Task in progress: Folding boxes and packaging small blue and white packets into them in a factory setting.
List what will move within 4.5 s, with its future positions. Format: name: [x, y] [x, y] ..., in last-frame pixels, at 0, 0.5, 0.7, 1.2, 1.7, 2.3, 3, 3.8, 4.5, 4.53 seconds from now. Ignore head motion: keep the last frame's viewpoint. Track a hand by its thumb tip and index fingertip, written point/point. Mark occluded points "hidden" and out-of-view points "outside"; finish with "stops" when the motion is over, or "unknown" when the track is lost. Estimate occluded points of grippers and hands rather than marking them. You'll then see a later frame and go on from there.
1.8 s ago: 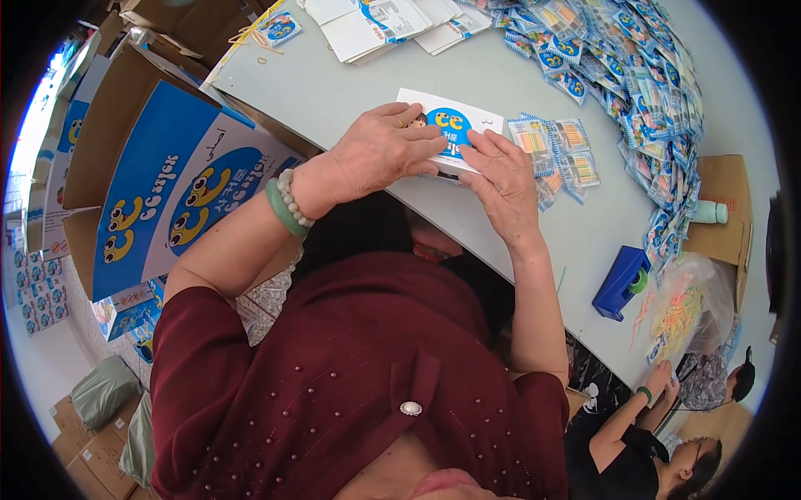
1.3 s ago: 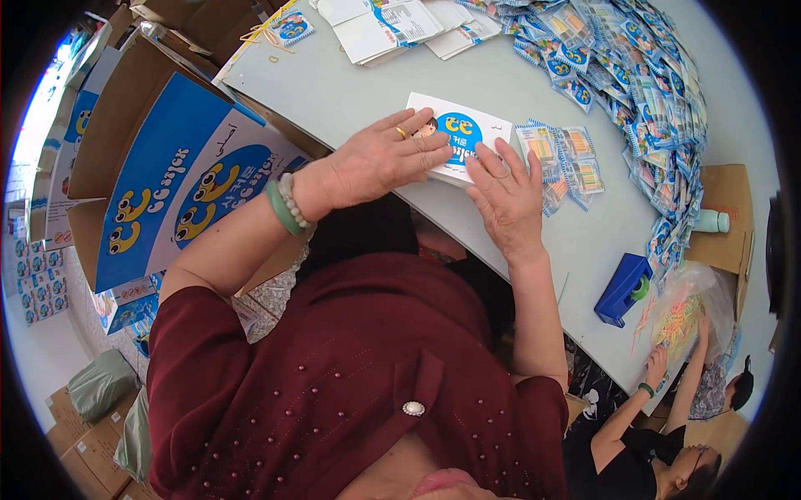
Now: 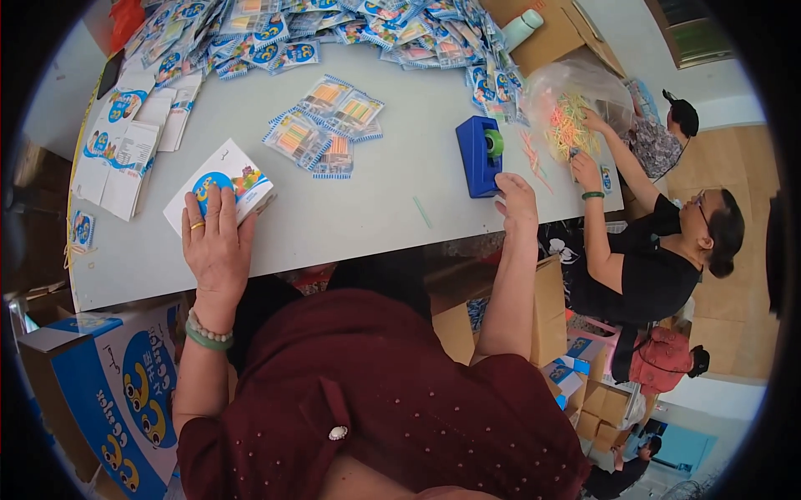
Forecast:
blue tape dispenser: [479, 156] [473, 139] [474, 138] [468, 136] stops
strip of clear tape: hidden hidden hidden [489, 170] [488, 175] [476, 176] [254, 211] [252, 201] hidden hidden
left hand: [247, 216]/[224, 188] [247, 217]/[226, 188] [247, 217]/[226, 187] [248, 217]/[226, 187] [238, 221]/[223, 188] [230, 231]/[215, 198] [247, 210]/[231, 195] [246, 219]/[236, 201] [244, 202]/[201, 140] [239, 205]/[190, 142]
right hand: [497, 176]/[496, 176] [493, 154]/[493, 152] [498, 155]/[497, 153] [494, 170]/[493, 161] [492, 172]/[491, 173] [490, 170]/[485, 171] [263, 205]/[263, 208] [264, 199]/[273, 202] [289, 181]/[294, 180] [291, 180]/[296, 180]

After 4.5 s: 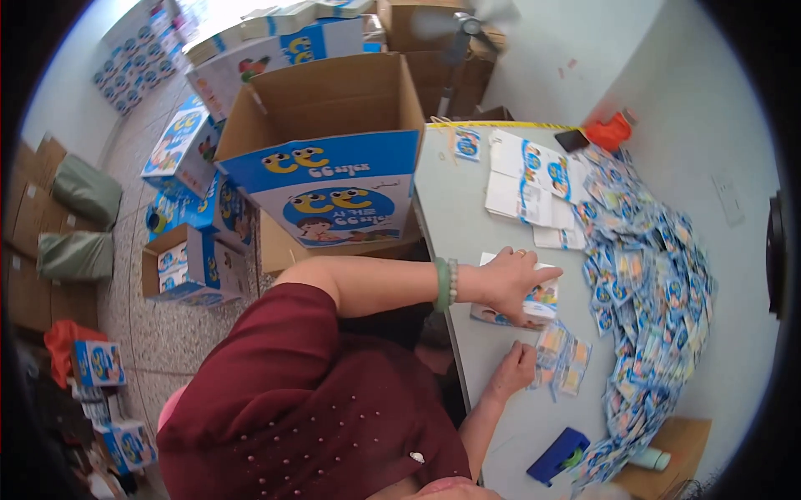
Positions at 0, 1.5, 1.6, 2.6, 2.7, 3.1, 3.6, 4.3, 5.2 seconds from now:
closed white and blue printed box: [518, 291] [322, 188] [323, 188] hidden hidden hidden hidden hidden hidden
folding white and blue box with lid flap: [531, 177] [531, 177] [531, 177] [531, 177] [529, 181] [525, 180] [536, 206] [536, 344] [581, 288]
left hand: [514, 317]/[553, 269] [319, 200]/[341, 186] [322, 200]/[342, 186] [335, 151]/[342, 149] [352, 128]/[340, 131] [385, 186]/[413, 161] [520, 239]/[532, 211] [549, 296]/[559, 279] [539, 286]/[547, 284]
right hand: [519, 342]/[518, 346] [516, 363]/[511, 375] [516, 363]/[511, 375] [509, 268]/[516, 243] [522, 242]/[525, 211] [522, 223]/[519, 221] [509, 253]/[512, 243] [561, 373]/[572, 359] [568, 332]/[580, 332]

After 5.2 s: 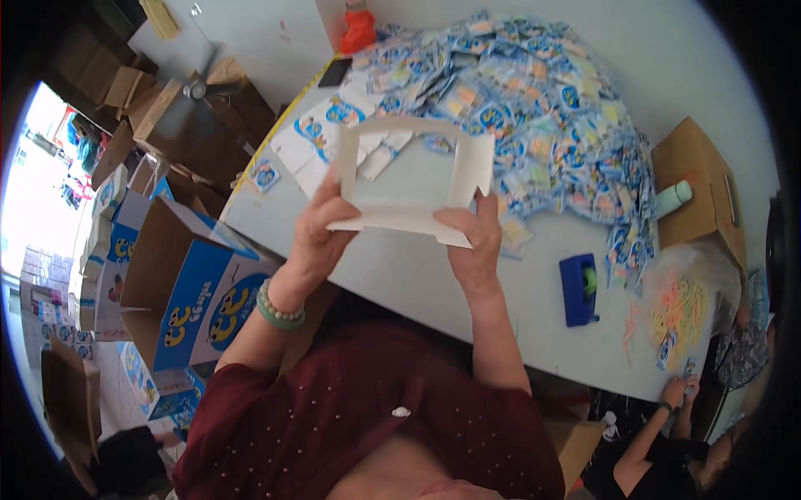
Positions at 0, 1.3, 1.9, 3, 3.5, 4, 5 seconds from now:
folding white and blue box with lid flap: [411, 181] [400, 233] [394, 235] [399, 257] [317, 222] [310, 203] [310, 203]
stack of blue and white packets: hidden hidden hidden hidden hidden [440, 245] [395, 257]
left hand: [368, 224]/[364, 221] [360, 249]/[366, 209] [373, 216]/[377, 193] [365, 252]/[374, 234] [316, 257]/[286, 234] [375, 273]/[374, 270] [397, 242]/[401, 240]
right hand: [438, 222]/[443, 213] [430, 225]/[436, 208] [428, 232]/[421, 209] [453, 257]/[444, 264] [372, 251]/[355, 223] [448, 262]/[459, 240] [448, 261]/[458, 261]

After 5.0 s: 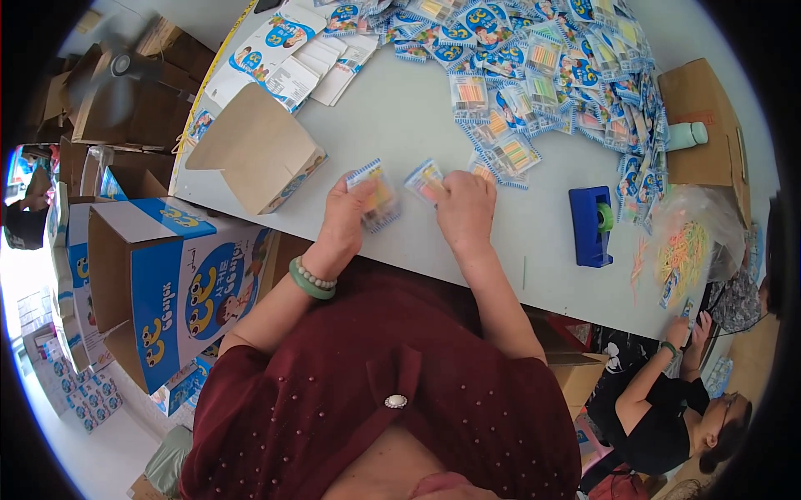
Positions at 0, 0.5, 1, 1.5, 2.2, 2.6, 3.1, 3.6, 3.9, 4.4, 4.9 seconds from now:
stack of blue and white packets: [373, 195] [396, 209] [386, 206] [399, 205] [381, 203] [368, 204] [361, 200] [365, 200] [374, 195] [374, 208] [388, 267]
blue and white packet with orange sticks: [483, 172] [483, 172] [483, 172] [483, 172] [438, 185] hidden hidden hidden hidden hidden hidden
blue and white packet with yellow and orange sticks: [514, 155] [512, 151] [495, 198] [492, 209] hidden hidden hidden hidden hidden hidden hidden
blue and white packet with orange sticks: [493, 126] [493, 126] [493, 126] [493, 126] [493, 126] [452, 160] [434, 203] [443, 189] [410, 184] hidden hidden
blue and white packet with green sticks: hidden hidden hidden hidden [539, 93] [539, 93] [539, 93] [539, 93] [539, 93] [529, 91] [488, 141]
left hand: [373, 177]/[377, 173] [389, 188]/[393, 180] [378, 180]/[404, 179] [393, 179]/[409, 179] [385, 188]/[392, 181] [368, 188]/[375, 182] [358, 185]/[366, 177] [364, 186]/[371, 178] [378, 175]/[387, 168] [368, 186]/[381, 183] [389, 288]/[406, 262]
right hand: [437, 191]/[449, 191] [517, 162]/[513, 138] [509, 203]/[520, 198] [494, 222]/[502, 202] [460, 186]/[459, 183] [450, 177]/[449, 158] [457, 195]/[444, 190] [455, 207]/[457, 190] [407, 182]/[416, 170] [518, 113]/[546, 87] [499, 171]/[509, 134]

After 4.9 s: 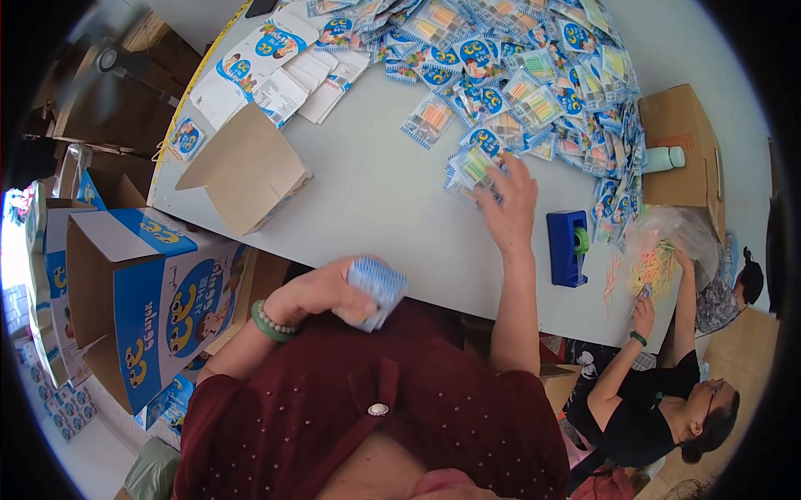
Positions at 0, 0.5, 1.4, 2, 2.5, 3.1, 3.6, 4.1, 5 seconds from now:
stack of blue and white packets: [374, 291] [347, 221] [370, 219] [376, 212] [368, 217] [369, 218] [379, 212] [373, 200] [354, 208]
blue and white packet with green sticks: [476, 169] [511, 180] [474, 183] [376, 200] hidden hidden hidden hidden hidden
blue and white packet with pastel sticks: [463, 182] [461, 195] [461, 195] [461, 195] [447, 201] [450, 202] [382, 203] hidden hidden
blue and white logo packet: [483, 142] [483, 142] [483, 142] [483, 142] [483, 142] [483, 142] [483, 142] [483, 142] [499, 160]
left hand: [376, 312]/[391, 286] [337, 198]/[358, 196] [375, 210]/[376, 198] [374, 196]/[380, 187] [375, 202]/[377, 191] [377, 205]/[376, 191] [356, 184]/[381, 183] [386, 216]/[377, 179] [328, 194]/[356, 183]
right hand: [482, 196]/[495, 161] [495, 185]/[515, 181] [473, 199]/[495, 183] [388, 221]/[397, 209] [458, 205]/[473, 202] [458, 202]/[476, 195] [395, 208]/[399, 206] [372, 231]/[399, 179] [493, 168]/[511, 161]

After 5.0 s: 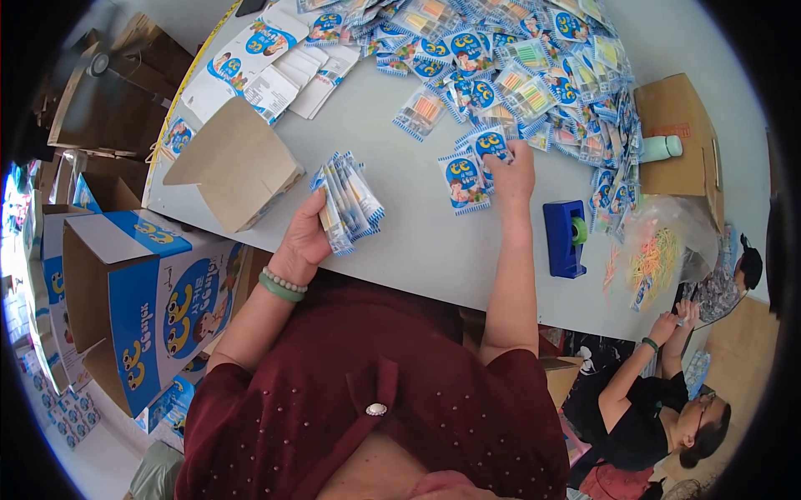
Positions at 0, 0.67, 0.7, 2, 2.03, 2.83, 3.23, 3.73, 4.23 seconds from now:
stack of blue and white packets: [347, 201] [352, 214] [353, 213] [356, 214] [356, 214] [358, 215] [354, 206] [381, 205] [383, 204]
blue and white logo packet: [492, 149] [498, 161] [504, 163] hidden hidden hidden hidden hidden hidden
blue and white logo packet: [464, 180] [464, 180] [464, 180] [418, 153] [409, 145] [364, 189] [379, 208] [352, 245] hidden
left hand: [320, 188]/[348, 176] [325, 202]/[354, 190] [325, 204]/[354, 191] [332, 207]/[364, 194] [333, 207]/[365, 193] [338, 208]/[369, 189] [357, 193]/[365, 181] [362, 194]/[372, 173] [388, 246]/[369, 178]
right hand: [486, 158]/[504, 151] [487, 170]/[503, 168] [492, 173]/[506, 169] [449, 166]/[455, 146] [448, 156]/[449, 133] [412, 195]/[408, 164] [425, 210]/[429, 182] [381, 219]/[399, 176] [381, 227]/[383, 182]

